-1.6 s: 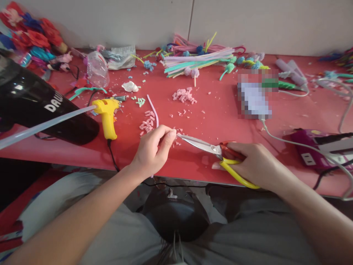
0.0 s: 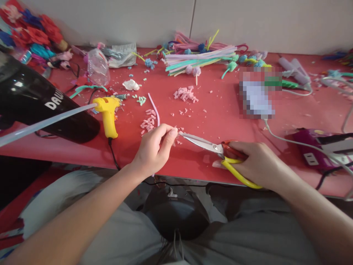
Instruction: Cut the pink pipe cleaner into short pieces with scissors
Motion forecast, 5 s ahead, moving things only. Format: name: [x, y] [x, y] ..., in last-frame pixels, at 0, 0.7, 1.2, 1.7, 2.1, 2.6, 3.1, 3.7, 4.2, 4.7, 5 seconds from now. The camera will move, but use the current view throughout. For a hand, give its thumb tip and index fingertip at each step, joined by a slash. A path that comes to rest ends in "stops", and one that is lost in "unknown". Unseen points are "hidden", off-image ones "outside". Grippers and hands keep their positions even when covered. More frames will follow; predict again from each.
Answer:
scissors with yellow and red handles: [221, 150] [221, 151] [222, 150] [221, 151] [221, 151] [221, 149] [220, 146] [220, 151] [221, 147] [230, 139] [237, 107]
short pink pipe cleaner piece: [179, 132] [179, 132] [178, 131] [178, 132] [178, 132] [165, 126] [145, 119] hidden hidden hidden hidden
short pink pipe cleaner piece: hidden hidden hidden hidden hidden hidden hidden hidden [183, 91] [179, 91] [190, 116]
left hand: [176, 132]/[174, 141] [175, 133]/[173, 142] [175, 132]/[171, 144] [175, 131]/[171, 145] [175, 132]/[172, 145] [161, 119]/[159, 137] [141, 115]/[141, 122] [171, 109]/[173, 106] [183, 97]/[180, 97] [177, 96]/[177, 97] [186, 118]/[187, 120]
right hand: [214, 163]/[242, 160] [214, 163]/[244, 159] [215, 164]/[243, 160] [214, 164]/[244, 159] [213, 164]/[242, 160] [214, 160]/[241, 160] [213, 157]/[239, 159] [219, 163]/[238, 161] [220, 159]/[236, 156] [223, 150]/[247, 154] [213, 128]/[224, 131]

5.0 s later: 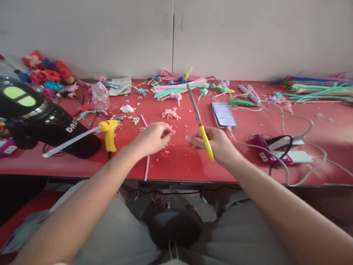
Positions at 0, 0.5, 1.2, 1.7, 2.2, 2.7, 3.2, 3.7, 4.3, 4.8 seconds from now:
scissors with yellow and red handles: [201, 125] [187, 133] [192, 129] [191, 130] [191, 131] [192, 130] [197, 155] [196, 157] [199, 155] [197, 158]
short pink pipe cleaner piece: [173, 132] [173, 148] [174, 148] [174, 148] [174, 147] [173, 147] [160, 146] [163, 146] stops
left hand: [171, 134]/[172, 135] [170, 151]/[172, 150] [171, 151]/[172, 152] [173, 151]/[173, 151] [172, 150]/[173, 150] [172, 148]/[172, 150] [159, 146]/[159, 149] stops
right hand: [186, 140]/[197, 141] [173, 149]/[185, 147] [175, 146]/[190, 146] [174, 148]/[187, 147] [174, 147]/[186, 147] [173, 147]/[187, 147] [193, 164]/[211, 162] [193, 166]/[213, 162] stops

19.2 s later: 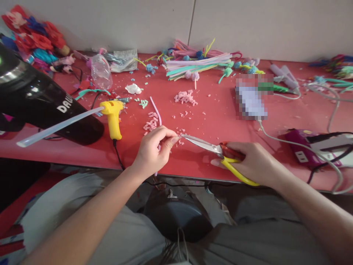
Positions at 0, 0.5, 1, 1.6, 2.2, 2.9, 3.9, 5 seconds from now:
scissors with yellow and red handles: [220, 150] [219, 151] [219, 149] [219, 146] [219, 147] [225, 143] [225, 110] [218, 118]
short pink pipe cleaner piece: [180, 136] [180, 138] [166, 127] hidden hidden hidden hidden hidden
short pink pipe cleaner piece: hidden hidden hidden hidden hidden [176, 97] [189, 139] [193, 141]
left hand: [177, 138]/[177, 142] [177, 138]/[177, 142] [162, 127]/[164, 132] [141, 112]/[143, 113] [171, 106]/[171, 105] [173, 99]/[174, 101] [189, 141]/[188, 141] [192, 142]/[191, 147]
right hand: [213, 163]/[239, 160] [213, 162]/[239, 159] [213, 161]/[239, 159] [216, 156]/[238, 155] [217, 158]/[234, 156] [223, 155]/[241, 154] [199, 136]/[216, 135] [195, 144]/[211, 141]

